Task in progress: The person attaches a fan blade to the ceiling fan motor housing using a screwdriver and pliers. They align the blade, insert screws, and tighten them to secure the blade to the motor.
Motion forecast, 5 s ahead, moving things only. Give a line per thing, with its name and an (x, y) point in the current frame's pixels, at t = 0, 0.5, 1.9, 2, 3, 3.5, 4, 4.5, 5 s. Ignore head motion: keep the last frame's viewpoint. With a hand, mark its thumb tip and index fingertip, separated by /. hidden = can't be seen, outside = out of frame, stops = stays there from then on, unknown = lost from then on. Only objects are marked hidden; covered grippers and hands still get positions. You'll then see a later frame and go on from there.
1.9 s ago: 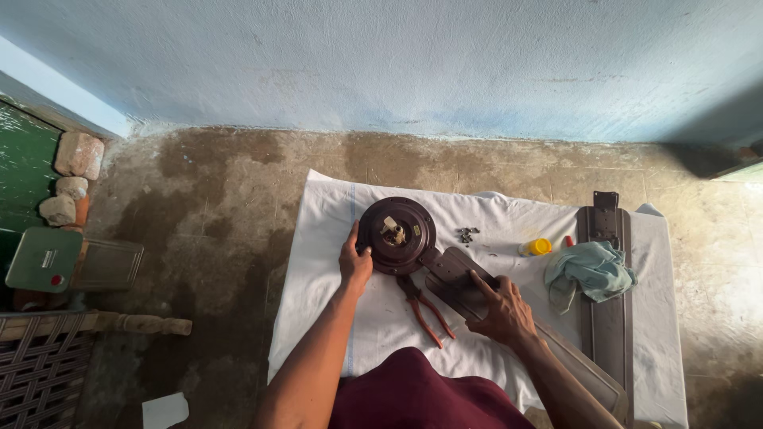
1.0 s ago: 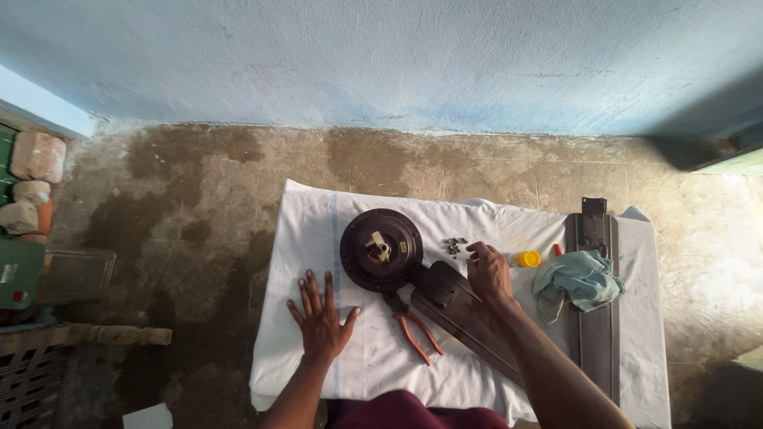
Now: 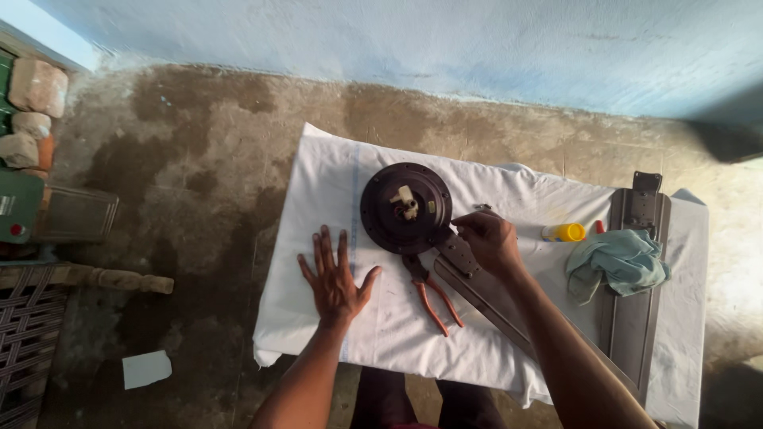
long brown fan blade: (515, 319) (499, 313) (501, 316) (501, 316) (503, 320) (501, 323) (502, 324) (507, 325) (512, 321)
small metal screw: (453, 224) (449, 228) (446, 233) (447, 233) (447, 234) (447, 232) (451, 237) stops
left hand: (378, 267)/(341, 232) (442, 267)/(420, 259) (449, 261)/(445, 258) (450, 262)/(445, 257) (451, 261)/(447, 258) (451, 263)/(450, 260) (452, 263)/(450, 262) stops
right hand: (463, 228)/(457, 220) (455, 231)/(451, 223) (449, 232)/(445, 226) (450, 231)/(444, 225) (442, 234)/(448, 234) (447, 232)/(457, 235) (451, 238)/(451, 235) (452, 234)/(445, 229) (454, 235)/(451, 227)

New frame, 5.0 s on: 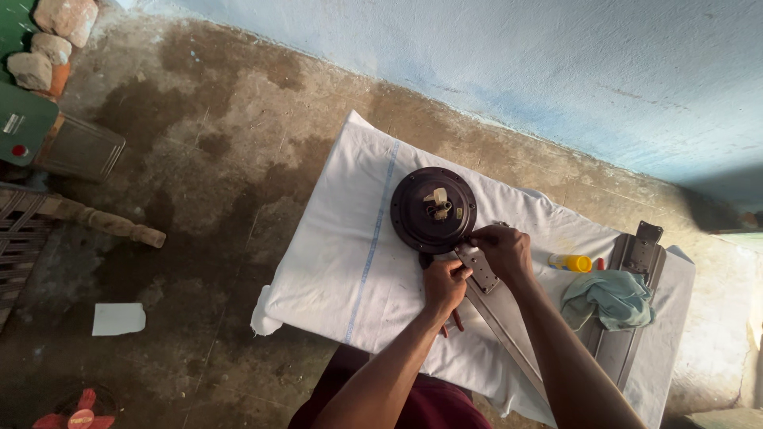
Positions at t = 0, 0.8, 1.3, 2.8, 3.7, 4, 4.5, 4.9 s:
long brown fan blade: (511, 331) (506, 332) (506, 336) (543, 331) stops
left hand: (472, 269)/(469, 264) (468, 268)/(464, 264) (466, 271)/(464, 271) (418, 248)/(392, 203) stops
right hand: (476, 240)/(474, 232) (472, 237)/(469, 232) (468, 240)/(473, 239) (467, 236)/(474, 246) (464, 235)/(472, 251) (467, 236)/(474, 243) stops

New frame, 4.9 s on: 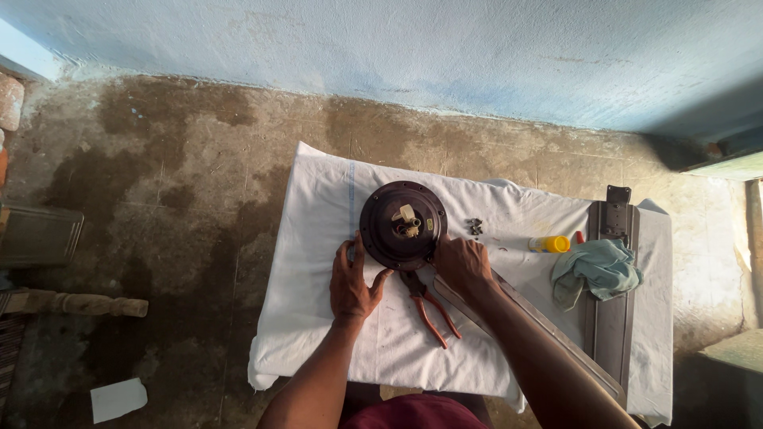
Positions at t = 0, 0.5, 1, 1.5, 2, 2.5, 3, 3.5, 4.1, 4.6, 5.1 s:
small metal screw: hidden hidden hidden (477, 229) (464, 237) (434, 258) (427, 256) (425, 256) (424, 261) (420, 259) hidden
left hand: (392, 270)/(356, 232) (392, 270)/(356, 233) (392, 269)/(357, 233) (394, 267)/(358, 230) (393, 266)/(357, 229) (413, 273)/(408, 275) (395, 258)/(383, 264) (395, 258)/(382, 257) stops
right hand: (436, 244)/(448, 251) (437, 244)/(448, 252) (439, 243)/(448, 259) (473, 233)/(485, 231) (467, 244)/(468, 236) (438, 257)/(434, 250) (435, 256)/(428, 257) (434, 259)/(430, 259) (426, 261)/(431, 257) (426, 256)/(431, 252) (423, 263)/(430, 267)

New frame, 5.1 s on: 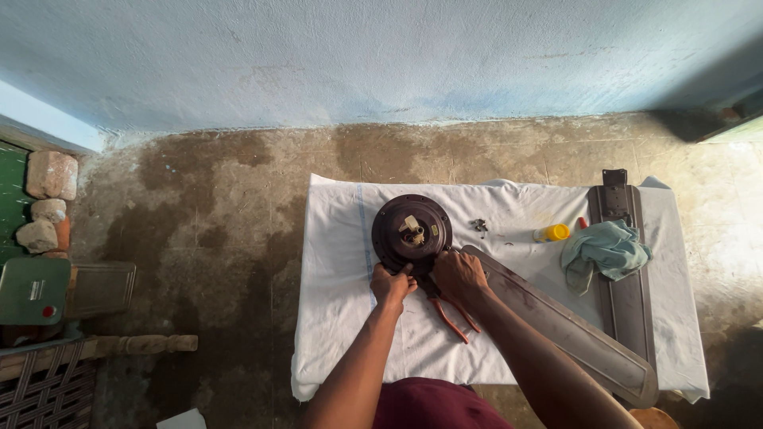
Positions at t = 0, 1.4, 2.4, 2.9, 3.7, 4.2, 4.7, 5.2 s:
green-handled screwdriver: hidden hidden hidden hidden (531, 272) (526, 277) (541, 273) (494, 260)
left hand: (411, 266)/(398, 265) (409, 267)/(397, 266) (406, 263)/(396, 264) (438, 284)/(434, 289) (474, 300)/(462, 300) (445, 268)/(395, 246) (455, 270)/(395, 220) (457, 263)/(405, 216)
right hand: (439, 267)/(447, 270) (440, 269)/(447, 269) (438, 259)/(448, 264) (566, 288)/(562, 287) (533, 279)/(534, 270) (523, 284)/(522, 273) (545, 280)/(550, 276) (495, 265)/(501, 260)

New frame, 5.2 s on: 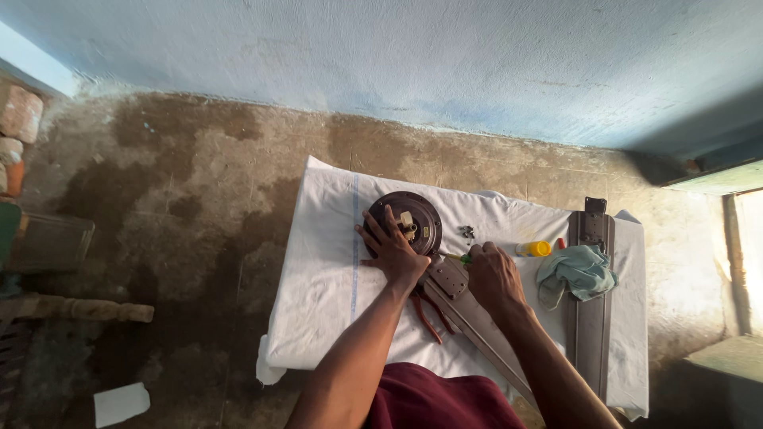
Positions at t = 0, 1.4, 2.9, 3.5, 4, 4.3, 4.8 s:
green-handled screwdriver: (467, 259) (452, 255) (446, 257) (445, 255) (445, 256) (450, 259) (444, 253)
right hand: (467, 264)/(473, 260) (462, 262)/(459, 260) (459, 260)/(456, 257) (457, 259)/(453, 255) (452, 263)/(454, 261) stops

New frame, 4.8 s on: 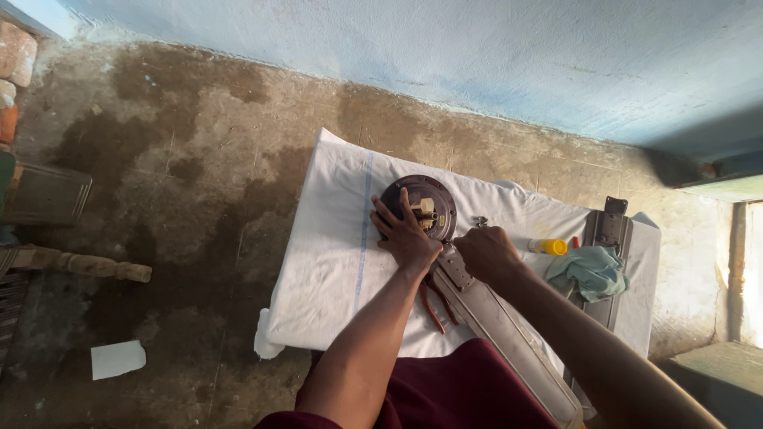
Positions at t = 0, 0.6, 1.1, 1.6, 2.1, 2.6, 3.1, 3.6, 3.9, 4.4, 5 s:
green-handled screwdriver: (454, 243) (454, 241) (453, 242) (460, 247) (466, 270) (456, 261) (450, 258) (448, 261) (451, 260) (447, 260) (443, 259)
left hand: (435, 243)/(400, 186) (435, 243)/(399, 185) (446, 239)/(400, 185) (439, 249)/(402, 189) (434, 247)/(401, 192) (433, 249)/(401, 191) (429, 257)/(402, 192) stops
right hand: (471, 255)/(464, 252) (473, 254)/(465, 249) (467, 254)/(455, 247) (468, 259)/(455, 249) (461, 274)/(462, 267) (459, 265)/(455, 261) (459, 266)/(458, 251) (457, 265)/(457, 245) (462, 263)/(462, 256) (462, 267)/(458, 245) (457, 272)/(456, 251)

